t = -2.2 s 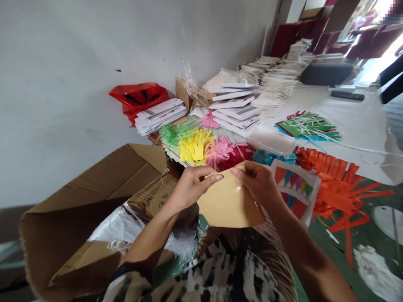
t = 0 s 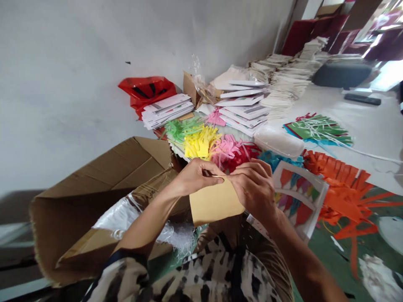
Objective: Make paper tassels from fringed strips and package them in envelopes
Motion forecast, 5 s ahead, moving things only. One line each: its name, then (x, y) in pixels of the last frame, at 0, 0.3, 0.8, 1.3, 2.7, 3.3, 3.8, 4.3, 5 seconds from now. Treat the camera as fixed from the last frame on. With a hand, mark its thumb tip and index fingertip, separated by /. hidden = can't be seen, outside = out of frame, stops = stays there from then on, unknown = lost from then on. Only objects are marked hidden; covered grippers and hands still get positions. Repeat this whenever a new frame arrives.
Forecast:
tan glossy sticker sheet: (217, 201) (215, 210) (213, 204) (211, 210) (228, 194) (230, 196) (230, 201) (228, 201) (213, 206)
left hand: (226, 182)/(226, 180) (224, 181)/(224, 181) (224, 181)/(224, 182) (223, 182)/(224, 186) (223, 169)/(219, 177) (227, 170)/(229, 167) (227, 173)/(223, 175) (224, 181)/(220, 179) (223, 186)/(224, 188)
right hand: (236, 179)/(226, 182) (235, 180)/(225, 179) (234, 179)/(226, 184) (230, 183)/(228, 178) (238, 168)/(247, 179) (237, 170)/(249, 180) (234, 175)/(246, 185) (236, 173)/(240, 183) (227, 180)/(221, 181)

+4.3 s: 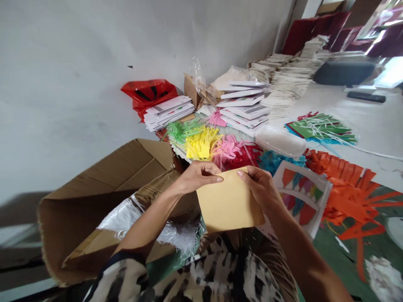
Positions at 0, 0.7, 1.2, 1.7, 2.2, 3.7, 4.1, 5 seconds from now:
tan glossy sticker sheet: (229, 201) (215, 206) (209, 207) (222, 173) (227, 151) stops
white envelope with colorful tassel print: (297, 200) (297, 200) (297, 200) (297, 200) (297, 200) (254, 276) (252, 273) (256, 269)
left hand: (225, 181)/(221, 179) (225, 186)/(225, 188) (222, 187)/(223, 187) (225, 155)/(225, 157) (268, 156)/(265, 154) (262, 247)/(266, 233) (261, 248)/(269, 239) (264, 239)/(272, 234)
right hand: (237, 173)/(242, 183) (229, 180)/(222, 181) (230, 180)/(225, 183) (276, 178)/(275, 178) (384, 220)/(378, 219) (290, 255)/(287, 256) (287, 239)/(286, 237) (273, 238)/(270, 239)

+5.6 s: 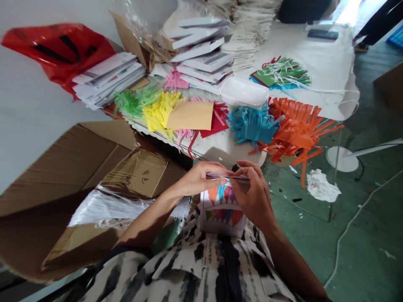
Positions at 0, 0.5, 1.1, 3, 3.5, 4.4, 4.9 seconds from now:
white envelope with colorful tassel print: (223, 206) (223, 205) (224, 207) (178, 24) (177, 27) stops
left hand: (229, 182)/(236, 176) (230, 182)/(235, 176) (229, 185)/(231, 168) (184, 16)/(184, 22) (179, 93)/(181, 94) (221, 183)/(224, 186) (191, 128)/(192, 109)
right hand: (234, 179)/(235, 176) (236, 180)/(240, 168) (234, 181)/(230, 177) (229, 164)/(224, 163) (228, 161)/(228, 166) (256, 227)/(255, 231) (205, 125)/(199, 118)

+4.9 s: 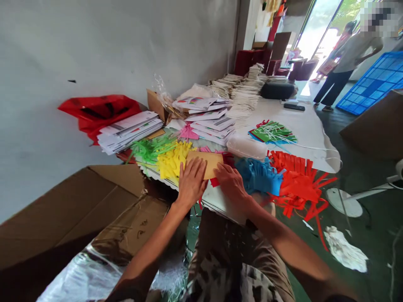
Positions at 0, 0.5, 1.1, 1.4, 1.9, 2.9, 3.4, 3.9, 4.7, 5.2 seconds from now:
tan glossy sticker sheet: (205, 164) (188, 182) (178, 200) (171, 208) (174, 222) (192, 141) (191, 144) stops
orange fringed paper strip: (300, 186) (300, 186) (300, 186) (300, 186) (300, 186) (300, 186) (300, 186) (295, 181) (314, 164) (335, 180)
left hand: (206, 178)/(208, 162) (181, 195)/(188, 184) (134, 213)/(151, 202) (150, 218)/(146, 203) (143, 222)/(145, 209) (187, 128)/(181, 128) (272, 194)/(280, 191) (253, 181)/(259, 179) (280, 159)/(286, 158) (333, 165)/(331, 157)
right hand: (218, 176)/(212, 169) (225, 176)/(215, 178) (197, 200)/(195, 197) (192, 207)/(190, 204) (189, 202)/(186, 197) (268, 204)/(262, 201) (299, 193)/(295, 188) (301, 188)/(299, 188) (333, 148)/(330, 151) (361, 175)/(352, 178)

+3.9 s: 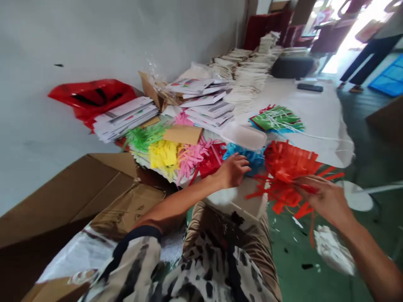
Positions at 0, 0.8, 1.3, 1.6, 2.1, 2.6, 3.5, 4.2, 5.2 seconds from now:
orange fringed paper strip: (291, 176) (313, 160) (331, 187) (331, 227) (284, 236) (263, 226) (250, 213) (244, 205) (241, 203)
left hand: (244, 174)/(252, 172) (273, 153)/(279, 151) (325, 168)/(324, 156) (321, 208)/(302, 197) (280, 214)/(269, 196) (215, 199)/(216, 192) (240, 223)/(249, 220) (232, 214)/(233, 212) (233, 202)/(226, 205)
right hand: (296, 185)/(293, 184) (336, 142)/(332, 146) (362, 183)/(348, 185) (366, 216)/(337, 192) (312, 225)/(322, 232) (290, 224)/(292, 227) (258, 238)/(253, 225) (259, 222)/(254, 221) (275, 223)/(272, 206)

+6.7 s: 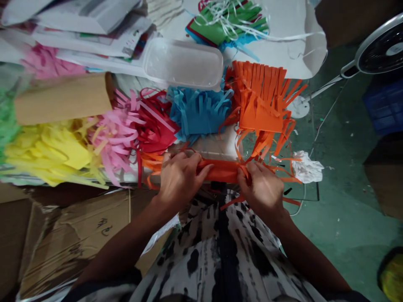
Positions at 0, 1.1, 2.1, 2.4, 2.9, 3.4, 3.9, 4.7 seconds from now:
orange fringed paper strip: (222, 170) (224, 170) (227, 181) (224, 180) (223, 178) (223, 177) (226, 178) (214, 175)
left hand: (209, 164)/(198, 167) (223, 198)/(228, 182) (218, 193)/(222, 188) (213, 184)/(211, 184) (208, 172)/(200, 177) (210, 171)/(202, 172) (223, 199)/(226, 184) (194, 187)/(195, 185)
right hand: (242, 168)/(244, 175) (244, 194)/(235, 183) (243, 193)/(238, 189) (242, 185)/(241, 186) (241, 177)/(247, 183) (238, 190)/(228, 181) (251, 193)/(243, 187) (239, 186)/(235, 184)

